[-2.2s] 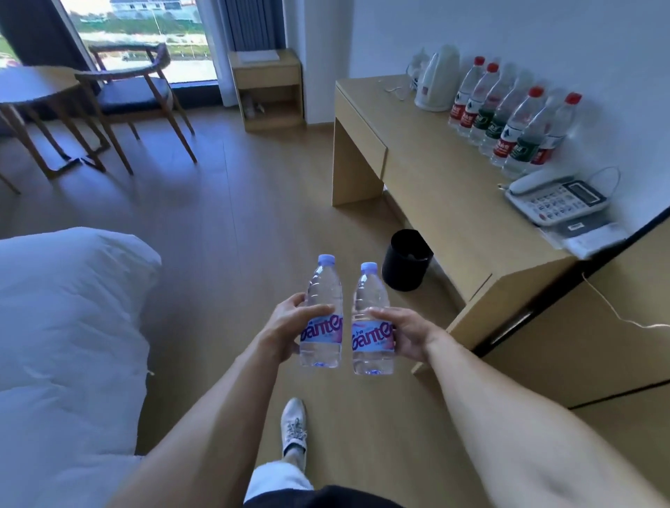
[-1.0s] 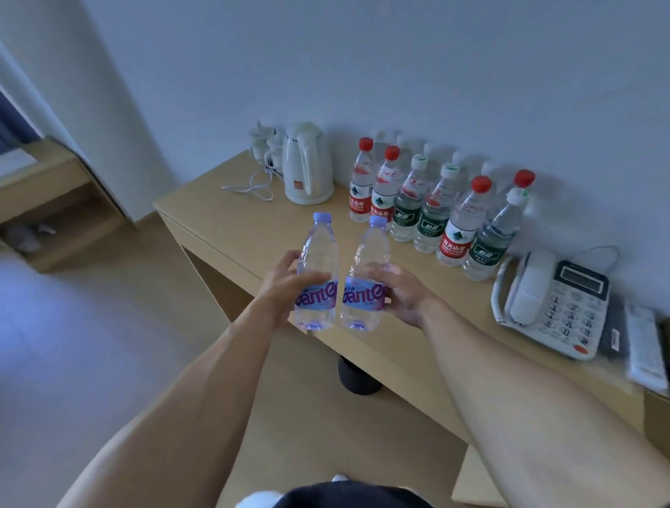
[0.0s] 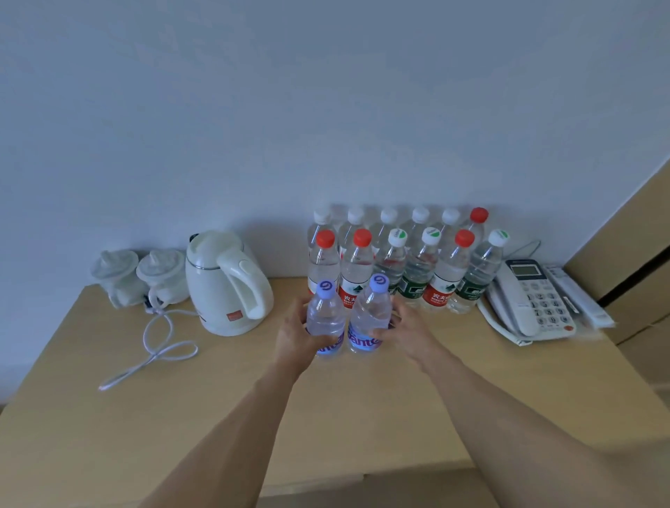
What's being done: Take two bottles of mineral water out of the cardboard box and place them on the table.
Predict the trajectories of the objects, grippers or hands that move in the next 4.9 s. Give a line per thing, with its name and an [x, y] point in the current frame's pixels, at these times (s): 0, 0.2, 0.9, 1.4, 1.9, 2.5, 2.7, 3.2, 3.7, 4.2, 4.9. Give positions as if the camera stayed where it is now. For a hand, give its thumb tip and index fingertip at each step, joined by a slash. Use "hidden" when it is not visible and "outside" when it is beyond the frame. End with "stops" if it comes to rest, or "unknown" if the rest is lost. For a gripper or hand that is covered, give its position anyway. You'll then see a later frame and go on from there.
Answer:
left hand: [339, 339]/[321, 305] [341, 342]/[323, 304] [335, 330]/[324, 298] [326, 318]/[323, 287] [328, 314]/[315, 289] [328, 313]/[313, 293] [328, 312]/[312, 292] [328, 309]/[313, 290] [326, 310]/[314, 289] [326, 311]/[312, 287] [343, 244]/[339, 227]
right hand: [368, 337]/[372, 304] [369, 339]/[372, 307] [371, 328]/[374, 296] [366, 321]/[367, 285] [367, 318]/[376, 287] [367, 313]/[375, 280] [367, 314]/[374, 281] [367, 314]/[373, 281] [368, 315]/[374, 280] [367, 315]/[373, 283] [392, 304]/[399, 277]

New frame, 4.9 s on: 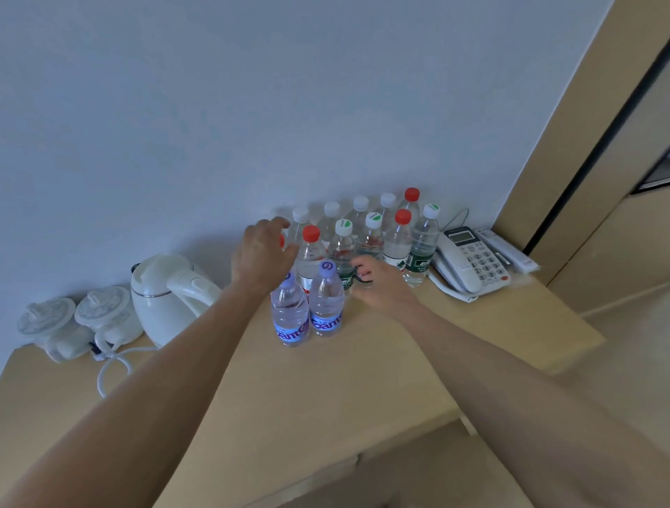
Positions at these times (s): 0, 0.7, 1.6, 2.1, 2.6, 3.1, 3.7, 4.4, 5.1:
left hand: [293, 242]/[285, 227] [582, 307]/[569, 290] outside outside outside outside outside outside outside
right hand: [350, 289]/[352, 263] [616, 362]/[619, 346] outside outside outside outside outside outside outside

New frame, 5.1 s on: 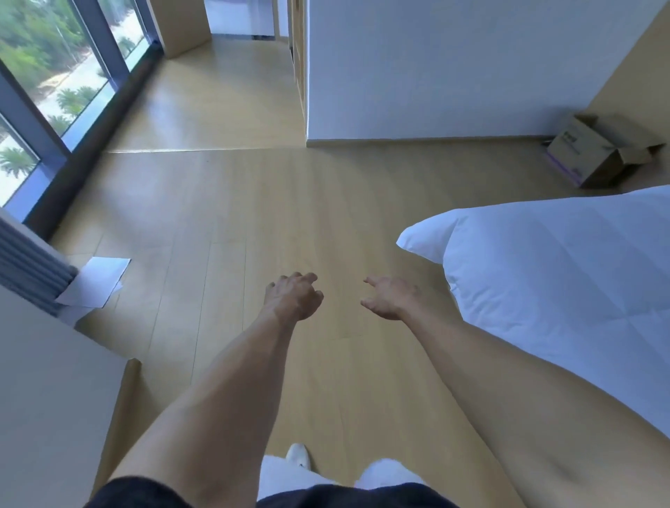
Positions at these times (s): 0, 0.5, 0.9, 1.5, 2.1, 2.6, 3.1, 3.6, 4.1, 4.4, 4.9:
left hand: [315, 288]/[313, 275] [313, 200]/[311, 190] [319, 136]/[316, 129] [375, 104]/[377, 100] [427, 84]/[431, 83] [476, 71]/[480, 71] [509, 67]/[513, 69] [542, 63]/[547, 65] [579, 60]/[582, 62] [593, 63]/[597, 65] [615, 68]/[617, 70]
right hand: [361, 297]/[366, 279] [338, 207]/[346, 192] [334, 144]/[339, 136] [387, 109]/[395, 107] [435, 91]/[444, 93] [482, 80]/[491, 82] [516, 74]/[526, 76] [547, 67]/[557, 70] [585, 64]/[594, 67] [599, 66]/[607, 69] [628, 67]/[635, 72]

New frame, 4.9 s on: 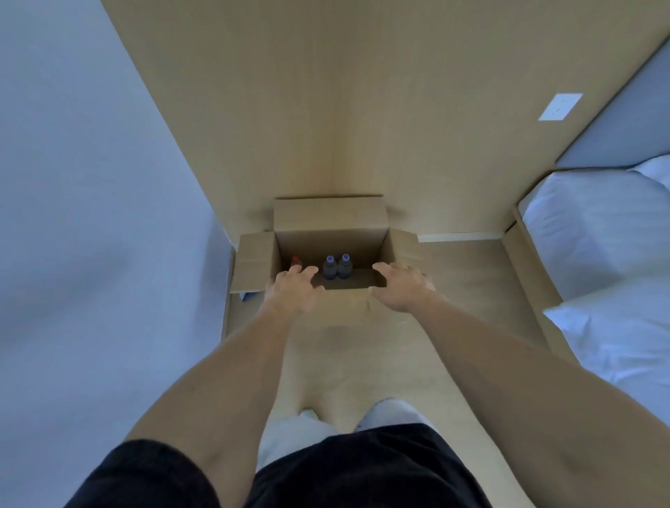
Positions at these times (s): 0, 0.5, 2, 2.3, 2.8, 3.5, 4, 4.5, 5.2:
blue-capped Ganten water bottle: [330, 268] [330, 268] [330, 266] [329, 270] [328, 270] [325, 252] [334, 205] [367, 168] [509, 268]
blue-capped Ganten water bottle: [345, 267] [345, 267] [345, 265] [345, 268] [346, 273] [348, 257] [356, 215] [393, 186] [530, 309]
left hand: [320, 288]/[315, 270] [292, 240]/[285, 231] [330, 279]/[322, 264] [334, 280]/[324, 268] [332, 278]/[324, 270] [329, 257]/[326, 254] [341, 208]/[335, 210] [376, 171]/[370, 172] [512, 277]/[517, 279]
right hand: [370, 288]/[376, 266] [350, 233]/[355, 224] [343, 275]/[352, 264] [341, 276]/[349, 264] [340, 280]/[348, 271] [345, 255]/[345, 255] [353, 209]/[352, 211] [389, 176]/[392, 184] [532, 297]/[536, 306]

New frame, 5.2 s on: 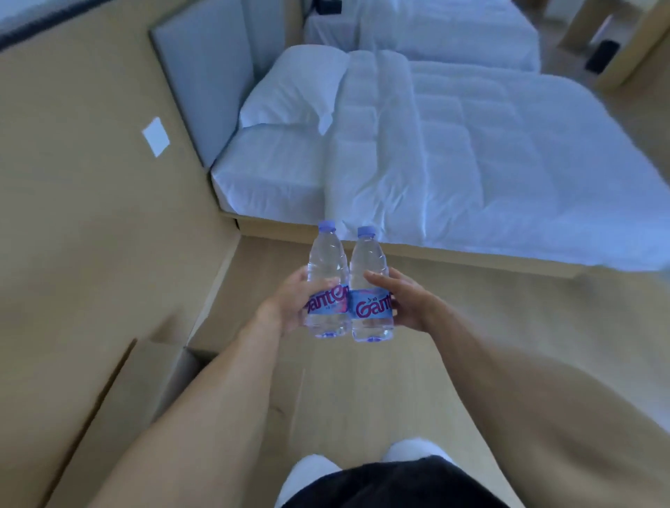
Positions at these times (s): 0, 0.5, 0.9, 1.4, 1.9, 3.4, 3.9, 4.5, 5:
blue-capped Ganten water bottle: [327, 282] [534, 309] outside outside outside outside outside outside outside
blue-capped Ganten water bottle: [370, 286] [583, 332] outside outside outside outside outside outside outside
left hand: [339, 286]/[337, 279] [558, 315]/[527, 308] outside outside outside outside outside outside outside
right hand: [362, 280]/[363, 276] [579, 323]/[573, 326] outside outside outside outside outside outside outside

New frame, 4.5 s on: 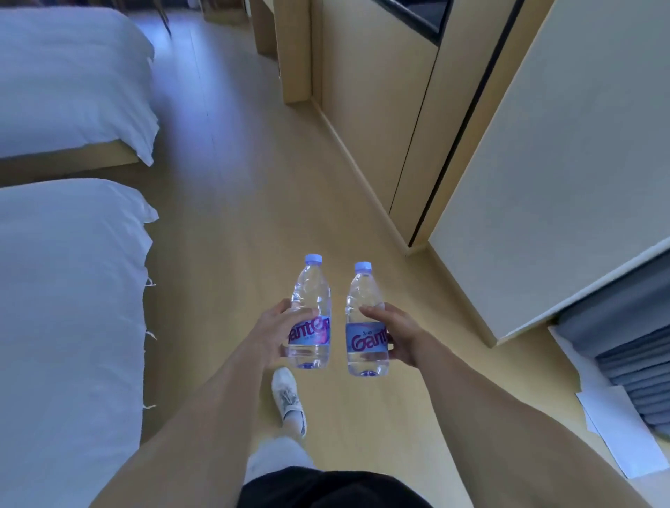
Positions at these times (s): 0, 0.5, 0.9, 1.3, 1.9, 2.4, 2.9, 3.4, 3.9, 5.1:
blue-capped Ganten water bottle: [310, 313] [261, 187] [246, 122] [243, 67] [232, 33] [226, 15] outside outside outside outside
blue-capped Ganten water bottle: [366, 322] [298, 189] [278, 119] [271, 66] [254, 33] [248, 17] outside outside outside outside
left hand: [320, 316]/[314, 309] [267, 184]/[265, 186] [251, 119]/[249, 126] [246, 62]/[245, 70] [234, 27]/[235, 37] [228, 8]/[230, 20] outside outside outside outside
right hand: [356, 312]/[360, 313] [290, 181]/[295, 186] [271, 110]/[275, 118] [264, 59]/[269, 67] [247, 24]/[252, 36] [241, 7]/[248, 21] outside outside outside outside

